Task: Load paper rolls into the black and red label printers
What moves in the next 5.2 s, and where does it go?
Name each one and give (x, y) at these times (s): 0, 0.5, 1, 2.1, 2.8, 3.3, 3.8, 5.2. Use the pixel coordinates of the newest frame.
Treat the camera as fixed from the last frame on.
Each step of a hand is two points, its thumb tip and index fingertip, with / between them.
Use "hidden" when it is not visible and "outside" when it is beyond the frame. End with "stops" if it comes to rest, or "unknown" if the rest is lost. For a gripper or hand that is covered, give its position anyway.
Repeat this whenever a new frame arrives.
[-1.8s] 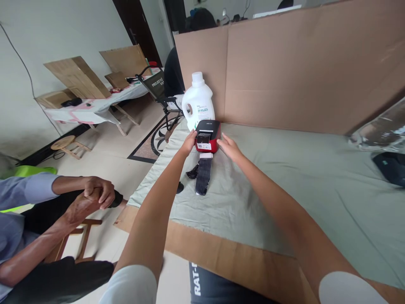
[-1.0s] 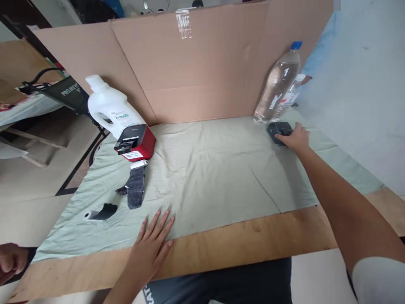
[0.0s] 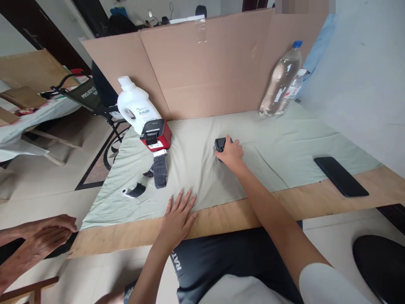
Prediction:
small paper roll with curled dark strip: hidden hidden (228, 156) (229, 156) (227, 155) (227, 155) (227, 154) (139, 184)
left hand: (194, 212)/(196, 196) (194, 212)/(197, 196) (212, 153)/(210, 149) (216, 149)/(214, 145) (212, 147)/(215, 141) (219, 140)/(222, 139) (225, 142)/(226, 137) (146, 185)/(141, 194)
right hand: (216, 152)/(228, 136) (215, 153)/(227, 136) (235, 142)/(230, 137) stops

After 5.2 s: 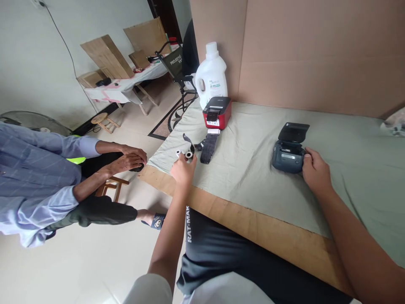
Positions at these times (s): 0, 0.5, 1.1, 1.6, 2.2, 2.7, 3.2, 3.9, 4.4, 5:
small black label printer: (289, 154) (288, 153) (289, 153) (308, 140) (308, 140) (308, 140) (301, 146) (288, 151) (291, 157) (375, 158)
paper roll with long dark strip: (209, 145) (209, 145) (213, 147) (272, 160) (294, 163) (291, 163) (289, 163) (291, 173) (290, 172) (357, 179)
left hand: (194, 157)/(187, 161) (193, 147)/(187, 152) (226, 131)/(220, 130) (274, 148)/(284, 151) (299, 174)/(295, 176) (297, 174)/(292, 177) (291, 176)/(289, 167) (290, 179)/(291, 169) (274, 160)/(281, 158) (327, 171)/(354, 152)
right hand: (307, 157)/(304, 148) (306, 157)/(304, 148) (306, 156)/(303, 149) (282, 155)/(278, 152) (293, 147)/(283, 143) (290, 146)/(290, 143) (301, 136)/(300, 129) (290, 150)/(295, 143) (296, 148)/(296, 147) (395, 155)/(362, 158)

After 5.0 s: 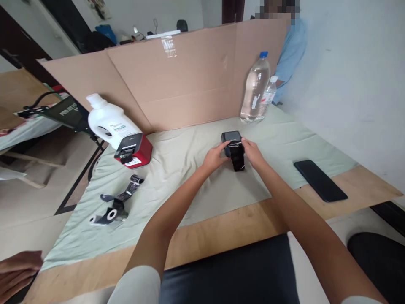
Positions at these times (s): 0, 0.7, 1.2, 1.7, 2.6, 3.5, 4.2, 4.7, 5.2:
red label printer with black lid: (134, 150) (134, 150) (134, 150) (134, 150) (201, 157) stops
small black label printer: (232, 144) (265, 130) stops
paper roll with long dark strip: (237, 158) (274, 138) (271, 137) stops
small paper roll with black strip: (126, 155) (126, 155) (126, 155) (131, 154) (203, 167) (205, 169) (205, 169) (205, 165) (200, 160)
left hand: (227, 159)/(231, 142) (265, 139)/(265, 125) (162, 134)/(158, 124) (119, 151)/(125, 152) (193, 166)/(186, 154) (185, 165)/(189, 164) stops
right hand: (241, 137)/(236, 143) (275, 121)/(269, 127) (208, 136)/(207, 129) unknown

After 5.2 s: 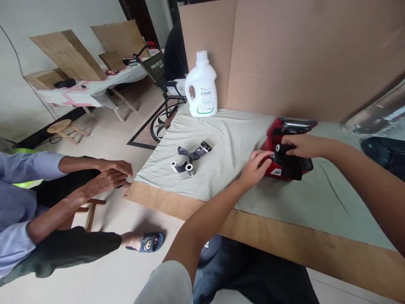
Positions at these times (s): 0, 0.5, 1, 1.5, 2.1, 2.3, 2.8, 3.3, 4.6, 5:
red label printer with black lid: (288, 154) (288, 144) (287, 151) (287, 150) (286, 151) (288, 142) (288, 142) (287, 150) (285, 155) (286, 156)
small paper roll with curled dark strip: (189, 165) (189, 165) (189, 165) (189, 165) (218, 143) (252, 149) (278, 165) (284, 159) (293, 167) (293, 166)
small paper roll with black strip: (285, 158) (217, 133) (214, 138) stops
left hand: (270, 159)/(274, 155) (270, 162)/(273, 156) (269, 158)/(276, 155) (268, 158)/(275, 154) (252, 149)/(265, 153) (251, 143)/(260, 158) (282, 163)/(276, 155) (293, 178)/(277, 155) (292, 177)/(293, 177) (282, 167)/(281, 157)
right hand: (287, 153)/(282, 151) (211, 134)/(210, 131) (184, 143)/(183, 140) (179, 156)/(184, 153) (227, 156)/(219, 147) (267, 154)/(252, 147) (286, 166)/(277, 157) (286, 151)/(276, 145) (303, 152)/(303, 142) (305, 153)/(297, 145)

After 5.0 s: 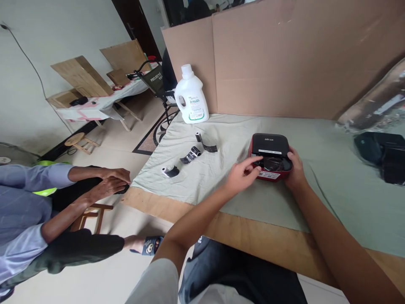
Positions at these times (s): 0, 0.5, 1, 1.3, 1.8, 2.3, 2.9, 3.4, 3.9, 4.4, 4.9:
red label printer with black lid: (270, 156) (269, 157) (268, 157) (268, 156) (268, 157) (268, 156) (268, 154) (209, 126) (201, 125) stops
small paper roll with curled dark strip: (272, 165) (272, 165) (272, 165) (272, 165) (272, 165) (272, 165) (269, 164) (203, 127) (197, 126) hidden hidden
small paper roll with black strip: (204, 143) (204, 143) (204, 143) (204, 143) (202, 143) (189, 173) stops
left hand: (261, 168)/(262, 158) (253, 159)/(255, 154) (250, 160)/(253, 154) (242, 155)/(245, 151) (199, 138)/(199, 132) (184, 171)/(186, 164) (248, 149)/(242, 142) (201, 120)/(204, 121) (190, 119)/(193, 122) (251, 202)/(257, 188) (270, 245)/(279, 223)

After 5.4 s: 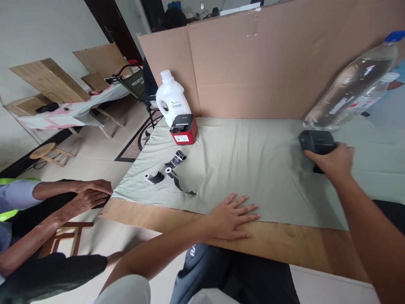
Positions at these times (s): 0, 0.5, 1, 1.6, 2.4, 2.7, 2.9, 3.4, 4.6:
small black label printer: (317, 145) (246, 158) (247, 162) (248, 161) (247, 160) (247, 161) (248, 161) (247, 160) (248, 155)
paper roll with long dark strip: (320, 165) (285, 174) (249, 183) (249, 178) (249, 178) (249, 178) (250, 179) (249, 185) (248, 160)
left hand: (253, 240)/(260, 217) (252, 240)/(260, 218) (239, 205)/(244, 205) (237, 156)/(238, 156) (238, 158)/(238, 157) (238, 158)/(238, 157) (238, 158)/(238, 158) (237, 157)/(237, 158) (239, 146)/(241, 140)
right hand: (301, 153)/(329, 145) (239, 167)/(257, 158) (241, 163)/(263, 157) (260, 158)/(254, 168) (259, 158)/(254, 164) (258, 159)/(255, 163) (251, 161)/(257, 160) (238, 169)/(259, 158) (239, 169)/(256, 164)

